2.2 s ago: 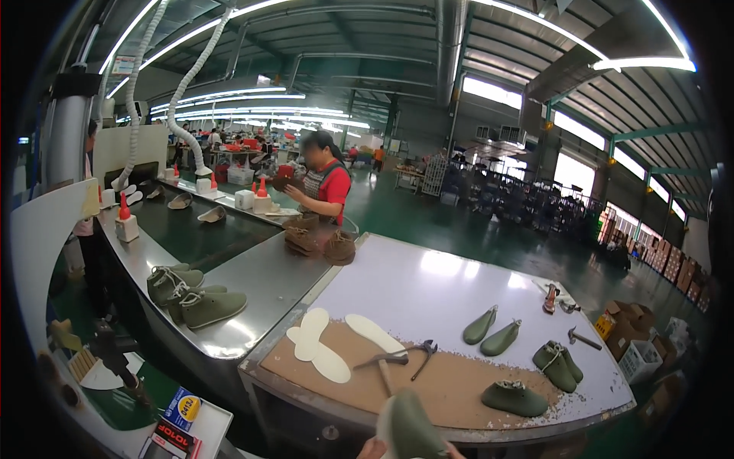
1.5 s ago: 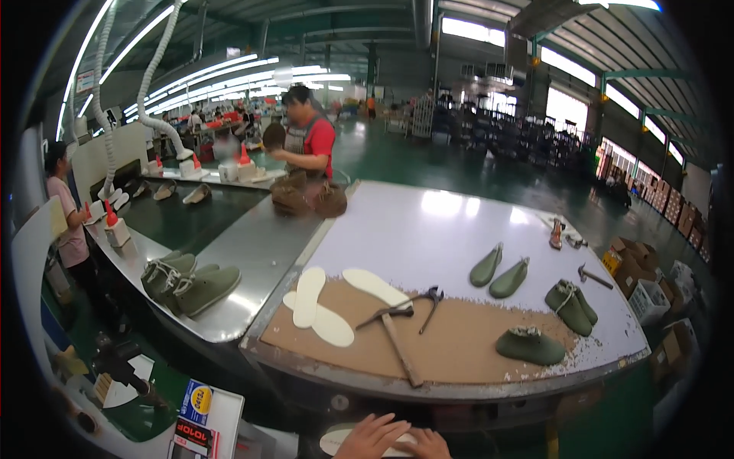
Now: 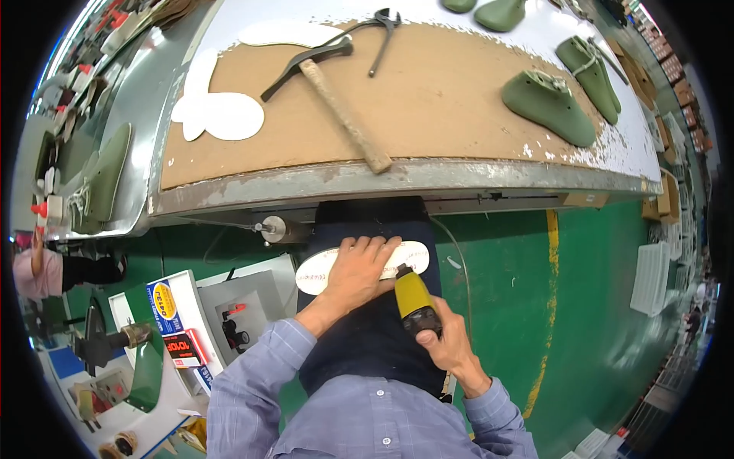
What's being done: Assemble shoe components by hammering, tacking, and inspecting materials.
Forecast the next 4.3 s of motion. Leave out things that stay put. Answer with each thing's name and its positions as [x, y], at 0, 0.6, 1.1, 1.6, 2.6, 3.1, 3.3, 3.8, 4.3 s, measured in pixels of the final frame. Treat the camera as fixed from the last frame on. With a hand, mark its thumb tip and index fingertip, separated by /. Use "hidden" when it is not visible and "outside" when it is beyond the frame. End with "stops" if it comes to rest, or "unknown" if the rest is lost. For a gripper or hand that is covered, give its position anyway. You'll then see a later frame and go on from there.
green shoe last: hidden [365, 240] [389, 264] [127, 167] [122, 177] stops
green shoe last: [548, 107] [548, 107] [548, 107] [548, 107] [555, 119] [526, 124] [528, 126] [361, 167] [344, 226]
yellow pneumatic staple gun: [415, 302] [352, 302] [395, 326] [373, 320] [366, 322] stops
white insole: [362, 265] [360, 260] [376, 259] hidden hidden hidden hidden hidden hidden
white insole: [289, 33] [289, 33] [289, 33] [289, 33] [291, 42] [234, 66] [250, 107] [366, 133] [403, 195]
left hand: [391, 281]/[397, 238] [337, 294]/[317, 249] [411, 267]/[419, 223] [122, 193]/[109, 200] [297, 65]/[322, 27] [218, 103]/[204, 98] [239, 154]/[233, 143] [363, 235]/[367, 195] [341, 281]/[368, 246]
right hand: [411, 334]/[424, 295] [350, 339]/[361, 294] [391, 354]/[407, 311] [387, 338]/[387, 312] [545, 89]/[557, 91] [537, 152]/[554, 120] [538, 149]/[548, 131] [405, 249]/[422, 190] [456, 319]/[435, 252]

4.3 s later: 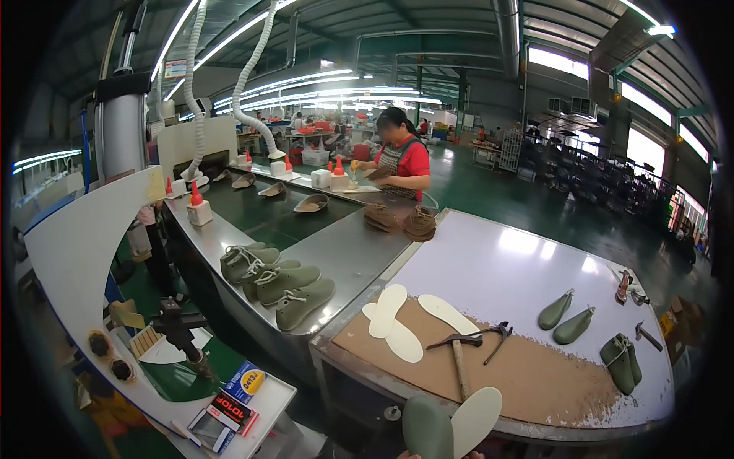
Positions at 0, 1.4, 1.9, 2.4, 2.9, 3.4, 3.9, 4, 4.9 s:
green shoe last: [428, 429] outside outside outside outside outside outside outside outside
white insole: [474, 421] outside outside outside outside outside outside outside outside
left hand: [406, 455]/[428, 449] outside/[435, 454] outside outside outside outside/[409, 451] outside/[397, 450] outside/[397, 451] outside/[466, 458]
right hand: outside/[474, 454] outside outside outside outside outside outside outside outside

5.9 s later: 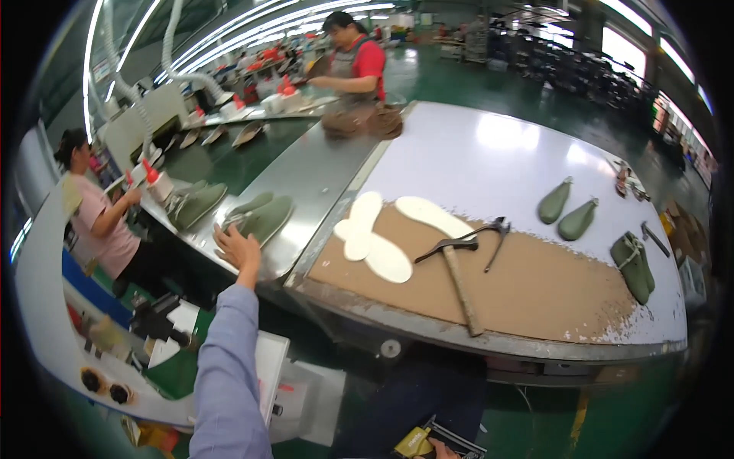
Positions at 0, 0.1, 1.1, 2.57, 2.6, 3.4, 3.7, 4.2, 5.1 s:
green shoe last: [264, 223] [282, 217] [269, 221] stops
green shoe last: [554, 202] [554, 202] [560, 210] [525, 288] [521, 291] [429, 358] [454, 362] [429, 401] [430, 399]
green shoe last: [577, 220] [577, 220] [582, 226] [561, 319] stops
yellow pneumatic staple gun: [415, 442] [425, 440] hidden [437, 440] [437, 440] hidden hidden hidden [450, 446]
white insole: [361, 225] [361, 225] [350, 215] [410, 306] [419, 319] [415, 360] [420, 376] [425, 395] [440, 396]
left hand: [264, 230]/[244, 228] [289, 216]/[270, 206] [332, 255]/[329, 246] [383, 335]/[413, 329] [394, 347]/[414, 339] [413, 361]/[442, 360] [426, 385]/[431, 352] [457, 414]/[460, 384] [451, 417]/[462, 387]
right hand: [419, 458]/[436, 439] [422, 455]/[439, 438] [568, 192]/[590, 206] [509, 300]/[515, 288] [511, 306]/[516, 292] [450, 408]/[466, 377] [447, 417]/[457, 382] [453, 413]/[452, 395] outside/[458, 447]

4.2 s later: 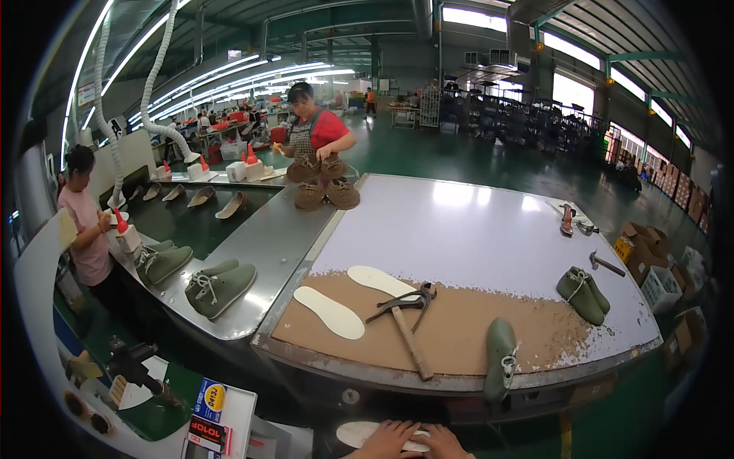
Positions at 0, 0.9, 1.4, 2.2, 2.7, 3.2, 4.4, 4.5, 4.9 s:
green shoe last: [390, 443] [383, 442] [387, 446] [404, 444] [407, 444] [282, 335] [239, 308] stops
yellow pneumatic staple gun: hidden outside outside [377, 449] outside outside outside stops
white insole: [384, 437] [388, 437] [390, 442] [395, 436] [399, 436] hidden hidden hidden hidden
left hand: [421, 451]/[417, 425] [415, 454]/[419, 426] [419, 457]/[428, 429] [368, 456]/[368, 426] [391, 454]/[398, 421] [272, 348]/[258, 328] [373, 295]/[383, 277] [370, 294]/[379, 278] [371, 300]/[376, 280]
right hand: [417, 451]/[412, 435] outside outside outside/[394, 454] outside outside [493, 374]/[508, 359] [493, 373]/[507, 358] [487, 375]/[503, 361]

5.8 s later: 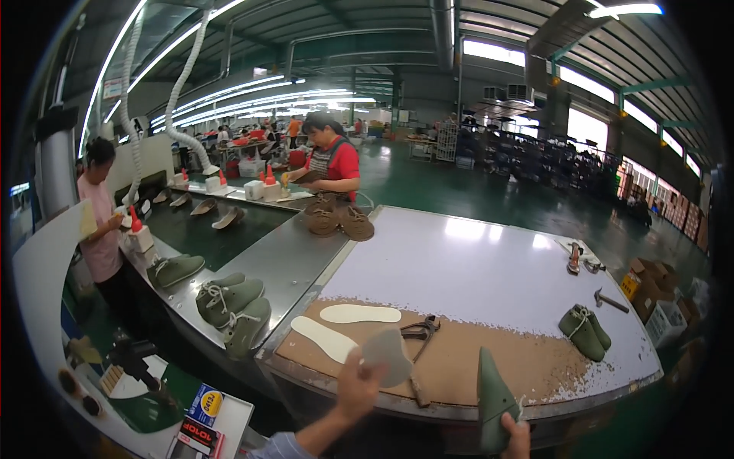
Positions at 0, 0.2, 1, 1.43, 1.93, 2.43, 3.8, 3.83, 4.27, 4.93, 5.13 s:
green shoe last: [495, 402] [447, 403] [375, 440] outside [382, 458] outside outside outside outside [421, 446] [316, 350]
white insole: [384, 358] [434, 418] [386, 443] [397, 440] outside outside outside outside outside hidden hidden
left hand: [386, 367]/[377, 351] [429, 437]/[429, 422] outside/[366, 448] [331, 451]/[362, 442] outside/[394, 447] outside/[405, 455] outside/[374, 454] outside/[367, 452] outside/[363, 450] [435, 456]/[430, 413] [299, 376]/[282, 351]
right hand: [500, 416]/[496, 408] [462, 443]/[454, 431] outside outside outside outside outside outside outside outside outside

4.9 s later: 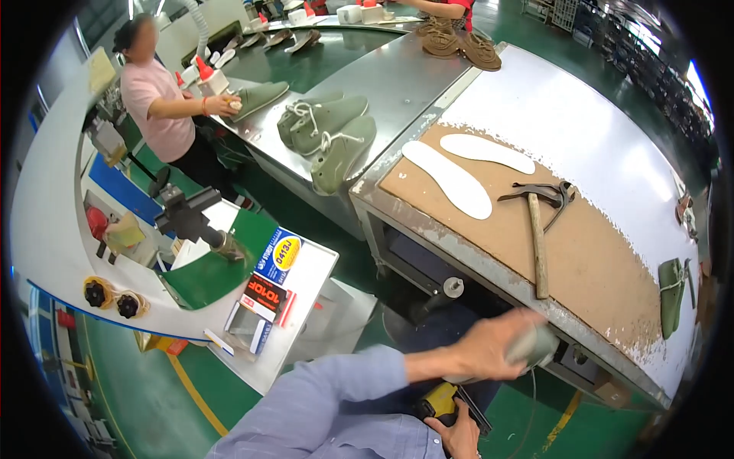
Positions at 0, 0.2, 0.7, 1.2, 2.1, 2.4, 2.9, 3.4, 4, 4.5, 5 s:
green shoe last: [516, 350] [451, 190] [350, 166] [334, 127] [366, 136] stops
green shoe last: [671, 298] [671, 298] [671, 298] [671, 298] [657, 266] [598, 220] [584, 250] [584, 275] [591, 284] [489, 264] [489, 345]
green shoe last: [682, 299] [682, 299] [682, 299] [682, 299] [659, 241] [617, 243] stops
yellow pneumatic staple gun: [438, 402] [438, 401] [432, 396] [429, 386] stops
white insole: [487, 153] [487, 153] [487, 153] [487, 153] [487, 153] [487, 153] [489, 157] [510, 107] [455, 144] [431, 144] [431, 144]
white insole: [448, 179] [448, 179] [448, 179] [448, 179] [448, 179] [448, 179] [448, 179] [448, 179] [431, 159] [507, 251] hidden
left hand: [522, 367]/[540, 310] [417, 226]/[393, 185] [336, 178]/[311, 168] [314, 126]/[295, 122] [448, 173]/[441, 144] [453, 172]/[445, 149] [472, 164]/[462, 136] [490, 121]/[478, 111] [425, 184]/[409, 137] [466, 259]/[480, 244] [485, 353]/[478, 292]
right hand: [433, 420]/[459, 401] [426, 420]/[459, 395] [419, 414]/[451, 391] [457, 390]/[470, 376] [669, 241]/[669, 241] [609, 224]/[605, 220] [586, 274]/[601, 250] [587, 293]/[601, 280] [600, 292]/[596, 290] [498, 331]/[526, 305] [484, 383]/[491, 349]

